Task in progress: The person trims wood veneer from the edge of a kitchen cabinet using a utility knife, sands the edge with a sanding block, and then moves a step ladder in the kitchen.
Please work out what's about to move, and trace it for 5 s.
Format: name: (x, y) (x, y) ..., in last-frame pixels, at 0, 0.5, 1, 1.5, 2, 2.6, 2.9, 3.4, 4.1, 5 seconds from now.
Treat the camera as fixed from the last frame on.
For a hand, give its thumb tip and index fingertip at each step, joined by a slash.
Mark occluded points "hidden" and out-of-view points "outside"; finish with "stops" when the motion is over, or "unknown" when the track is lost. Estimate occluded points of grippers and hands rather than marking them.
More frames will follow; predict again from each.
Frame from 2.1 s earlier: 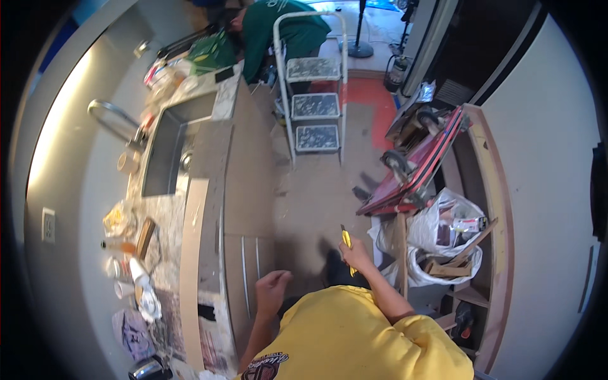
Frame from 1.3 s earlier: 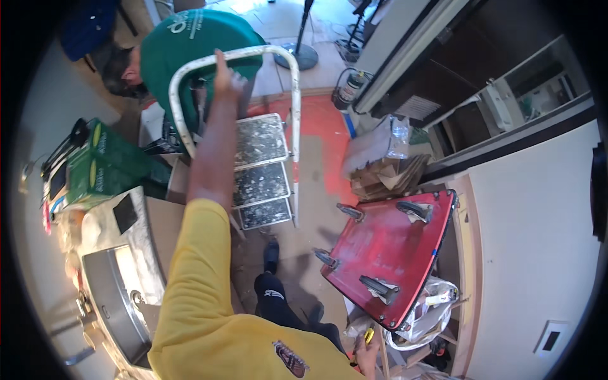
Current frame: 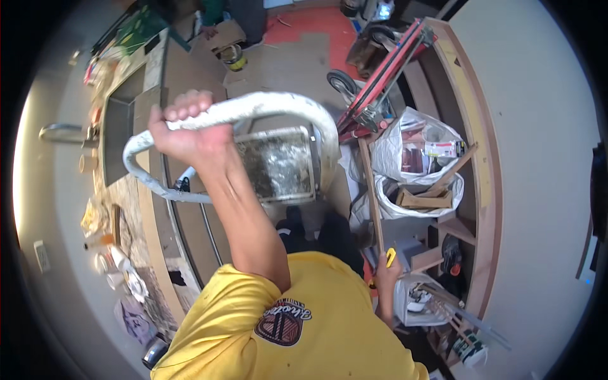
white paint-spattered step ladder: (275, 165) (304, 349) outside outside (302, 359) (325, 323) (316, 322) (300, 335) (294, 316) (294, 316)
yellow utility knife: (388, 261) (380, 289) (377, 336) (377, 345) (363, 319) (395, 316) (382, 319) (371, 303) (366, 294) (318, 299)
left hand: (155, 107)/(171, 123) (231, 303)/(255, 316) (266, 374)/(280, 375) (278, 366)/(288, 366) (249, 347)/(243, 335) (251, 283)/(265, 268) (238, 313)/(256, 299) (256, 331)/(247, 326) unknown
right hand: (384, 255)/(383, 257) (370, 288)/(381, 268) (366, 336)/(366, 329) (371, 342)/(369, 338) (355, 316)/(353, 311) (390, 311)/(388, 307) (376, 315)/(374, 310) (359, 298)/(360, 296) (355, 294)/(365, 282) (301, 304)/(311, 293)

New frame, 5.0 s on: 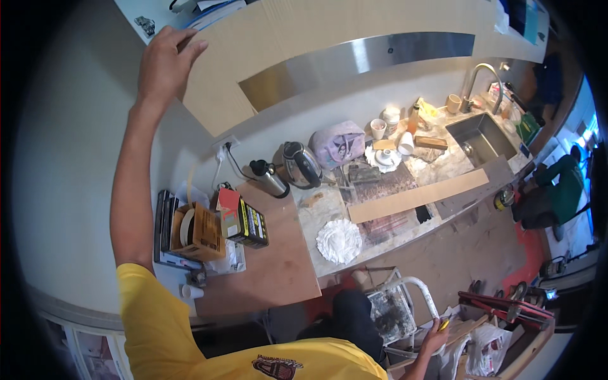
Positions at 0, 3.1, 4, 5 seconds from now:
yellow utility knife: (442, 328) (246, 163) (242, 164) (242, 153)
right hand: (437, 319)/(441, 322) (262, 134)/(246, 141) (257, 133)/(240, 140) (255, 126)/(240, 127)

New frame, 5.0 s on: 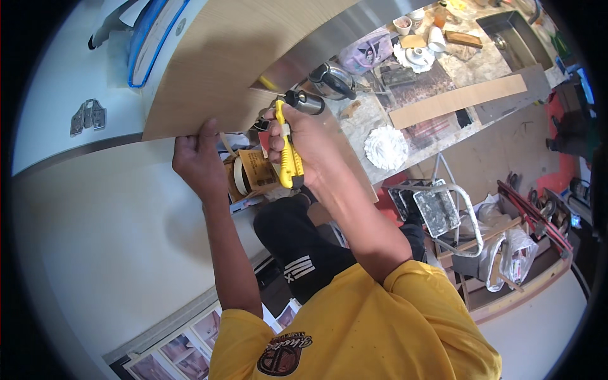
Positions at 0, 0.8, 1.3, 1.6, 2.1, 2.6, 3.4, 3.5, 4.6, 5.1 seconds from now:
yellow utility knife: (287, 144) (265, 142) (277, 134) (287, 139) (301, 138) (296, 148) (290, 156) (290, 153) (267, 141) (272, 142)
left hand: (211, 118)/(201, 113) (209, 124)/(202, 117) (234, 116)/(199, 104) (250, 113)/(206, 107) (249, 112)/(203, 109) (250, 113)/(205, 108) (248, 112)/(206, 108) (248, 112)/(205, 108) (251, 110)/(212, 109) (250, 112)/(216, 110)
right hand: (286, 106)/(271, 116) (274, 102)/(261, 109) (282, 98)/(267, 105) (286, 100)/(270, 106) (294, 102)/(272, 107) (293, 115)/(277, 122) (292, 115)/(274, 124) (292, 114)/(274, 123) (275, 105)/(263, 111) (276, 103)/(262, 111)

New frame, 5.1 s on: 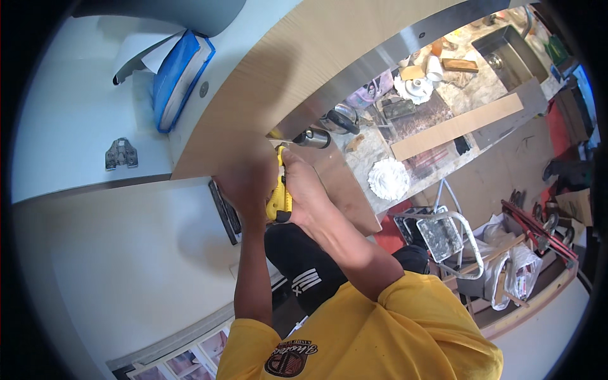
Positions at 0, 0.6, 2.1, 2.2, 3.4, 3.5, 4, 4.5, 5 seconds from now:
yellow utility knife: (280, 184) (281, 183) (277, 184) (279, 186) (291, 193) (294, 192) (298, 192) (292, 201) (292, 193)
right hand: (283, 150)/(271, 157) (287, 146)/(272, 154) (282, 145)/(270, 153) (285, 146)/(271, 154) (293, 158)/(279, 163) (294, 157)/(281, 163) (293, 151)/(281, 159) (293, 163)/(280, 170) (294, 157)/(281, 162)

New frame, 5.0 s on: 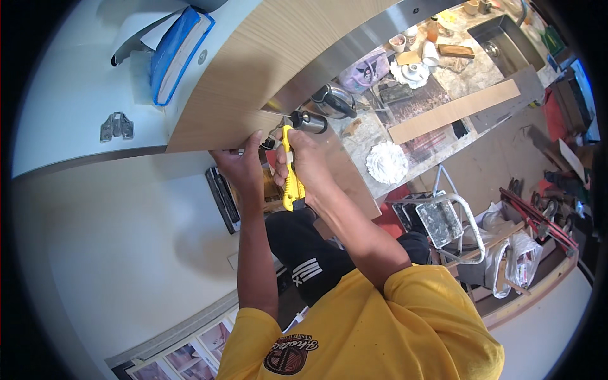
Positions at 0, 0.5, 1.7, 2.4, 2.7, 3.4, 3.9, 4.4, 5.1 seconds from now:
yellow utility knife: (291, 167) (293, 165) (273, 158) (289, 158) (311, 155) (320, 176) (292, 169) stops
left hand: (258, 132)/(221, 126) (259, 131)/(224, 128) (256, 135)/(226, 129) (257, 133)/(223, 129) (257, 130)/(224, 125) (250, 137)/(213, 132) (239, 128)/(205, 124) (240, 129)/(207, 126) (239, 132)/(210, 127)
right hand: (292, 130)/(279, 136) (294, 130)/(280, 137) (280, 122)/(270, 131) (284, 124)/(271, 130) (316, 134)/(305, 138) (316, 156)/(309, 157) (292, 140)/(282, 148) (293, 138)/(280, 140) (290, 140)/(279, 144)

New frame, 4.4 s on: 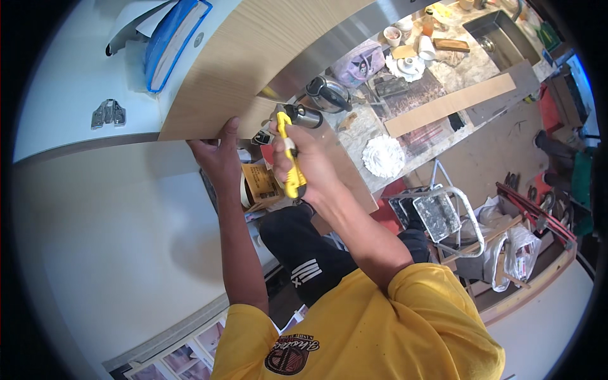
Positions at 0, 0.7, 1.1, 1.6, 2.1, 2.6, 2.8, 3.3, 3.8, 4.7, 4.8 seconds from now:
yellow utility knife: (290, 155) (288, 157) (296, 160) (290, 160) (294, 155) (293, 154) (295, 152) (292, 149) (277, 146) (267, 147) (272, 146)
right hand: (291, 126)/(276, 129) (287, 129)/(276, 133) (298, 129)/(285, 136) (293, 129)/(279, 134) (294, 127)/(282, 131) (294, 126)/(282, 132) (293, 124)/(280, 130) (288, 119)/(277, 124) (281, 117)/(268, 121) (274, 114)/(259, 121) (275, 113)/(261, 120)

